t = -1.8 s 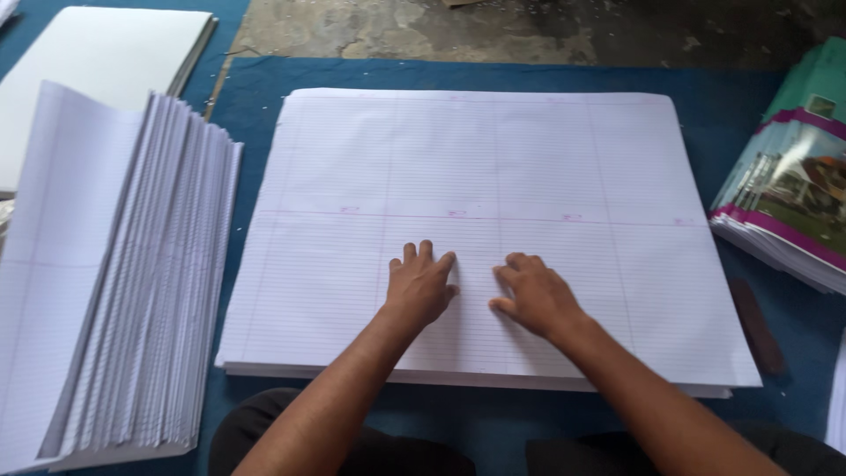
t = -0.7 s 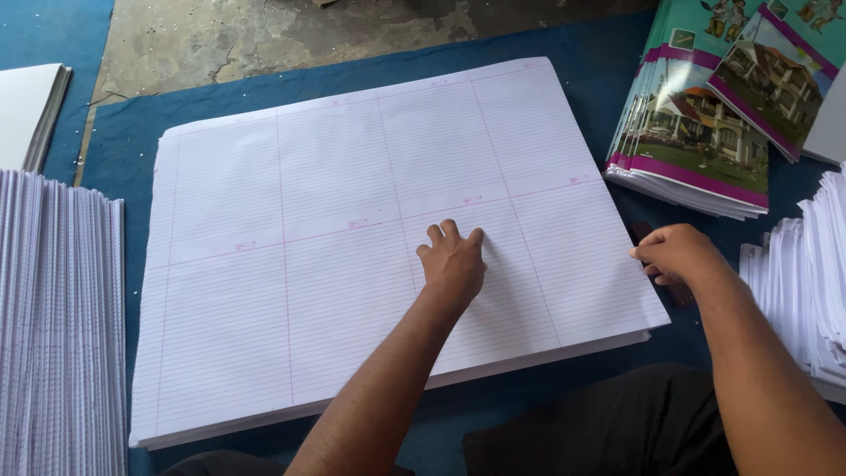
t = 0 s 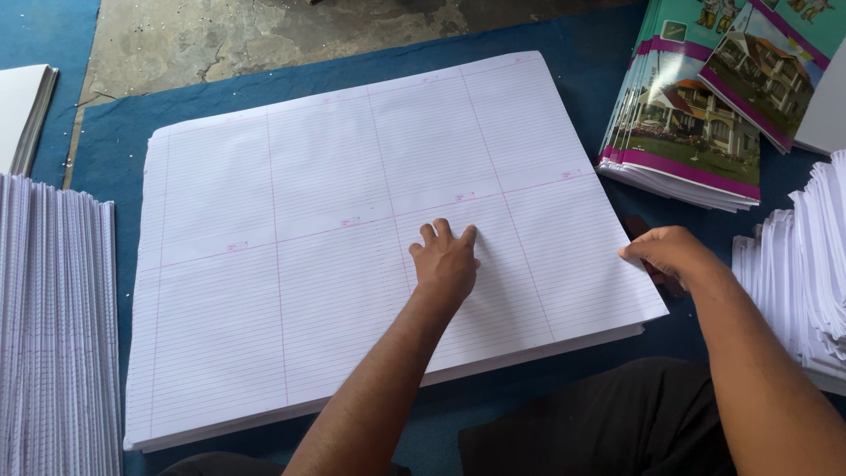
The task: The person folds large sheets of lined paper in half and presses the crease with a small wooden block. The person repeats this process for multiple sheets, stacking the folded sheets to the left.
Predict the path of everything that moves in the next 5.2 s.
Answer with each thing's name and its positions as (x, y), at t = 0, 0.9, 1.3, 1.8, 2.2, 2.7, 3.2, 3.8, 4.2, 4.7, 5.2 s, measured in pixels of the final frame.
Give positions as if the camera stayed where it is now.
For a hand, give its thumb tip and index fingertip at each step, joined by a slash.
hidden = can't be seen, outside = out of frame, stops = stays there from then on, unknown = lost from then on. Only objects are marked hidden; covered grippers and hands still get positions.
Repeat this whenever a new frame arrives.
bunch of large lined paper sheets: (375, 221) (382, 216) stops
left hand: (475, 264)/(471, 228) (554, 227)/(559, 234) (526, 191)/(550, 197) (499, 170)/(530, 174) (490, 165)/(519, 169) (516, 159)/(524, 163) (561, 156)/(530, 157) (555, 161)/(537, 159) (559, 175)/(527, 143) (570, 164)/(551, 160) (559, 170)/(548, 164)
right hand: (620, 252)/(630, 253) (651, 300)/(664, 324) (605, 315)/(629, 322) (632, 327)/(659, 327) (631, 330)/(660, 330) (629, 326)/(658, 325) (629, 326)/(659, 326) (629, 326)/(655, 326) stops

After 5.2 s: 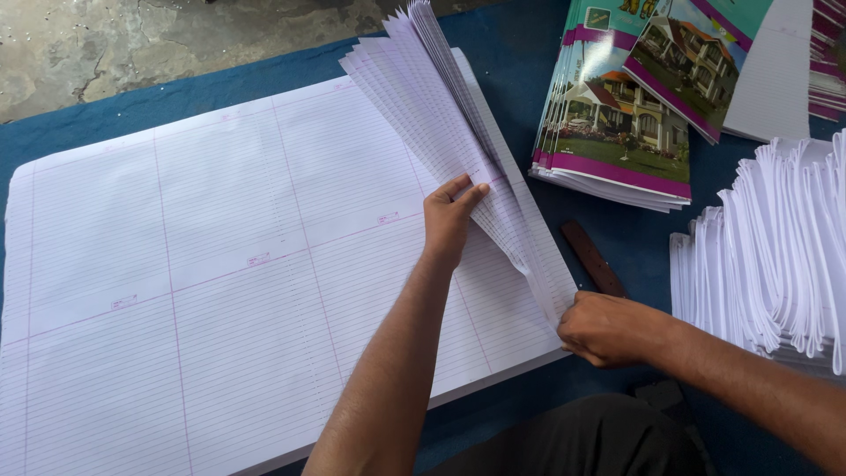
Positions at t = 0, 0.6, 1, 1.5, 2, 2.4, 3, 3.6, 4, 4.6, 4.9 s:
bunch of large lined paper sheets: (291, 254) (291, 254) (290, 255) (291, 255) (292, 256) (291, 255) (293, 256) (291, 255) (286, 253) (311, 255) (282, 267)
left hand: (483, 186)/(474, 178) (485, 190)/(475, 179) (483, 194)/(460, 161) (492, 184)/(486, 183) (485, 189)/(488, 195) (478, 190)/(480, 200) (475, 184)/(448, 160) (470, 181)/(469, 173) (499, 182)/(493, 211) (304, 249)/(307, 257) (207, 293)/(208, 299)
right hand: (565, 352)/(587, 349) (564, 352)/(588, 351) (566, 351)/(588, 350) (565, 352)/(589, 351) (567, 354)/(590, 352) (558, 343)/(601, 331) (520, 184)/(515, 199) (538, 216)/(547, 226) (499, 209)/(514, 222) (362, 272)/(380, 241) (352, 283)/(378, 221)

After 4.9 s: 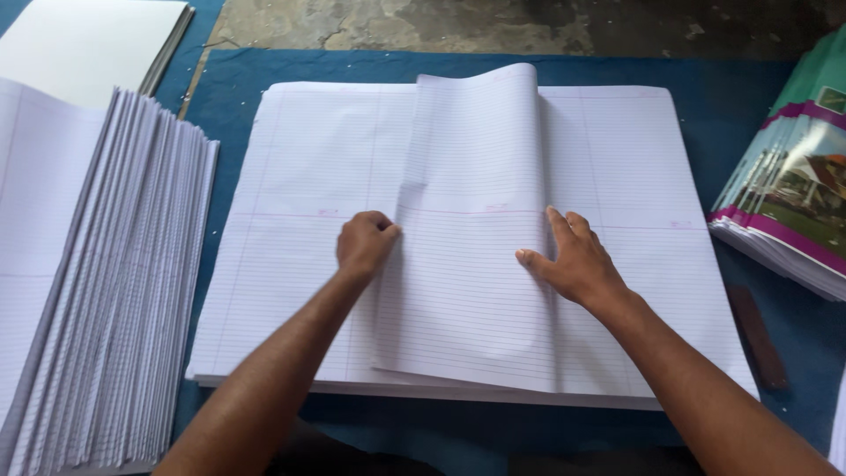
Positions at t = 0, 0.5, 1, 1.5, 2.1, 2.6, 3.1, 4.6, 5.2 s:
bunch of large lined paper sheets: (463, 225) (394, 226) (353, 224) stops
small dark wooden block: (757, 336) (757, 336) (757, 336) (757, 336) (757, 336) (757, 336) (757, 336) (757, 336) (777, 307)
left hand: (398, 227)/(393, 232) (300, 228)/(294, 233) (245, 226)/(240, 231) (240, 227)/(230, 227) (236, 228)/(233, 229) (234, 227)/(233, 228) (391, 258)/(382, 208) (398, 279)/(399, 202) (400, 278)/(398, 202)
right hand: (521, 257)/(556, 211) (459, 258)/(487, 206) (426, 253)/(454, 199) (436, 220)/(462, 187) (440, 214)/(467, 184) (429, 226)/(461, 183) (427, 230)/(462, 183) (750, 328)/(772, 317) (749, 298)/(771, 298)

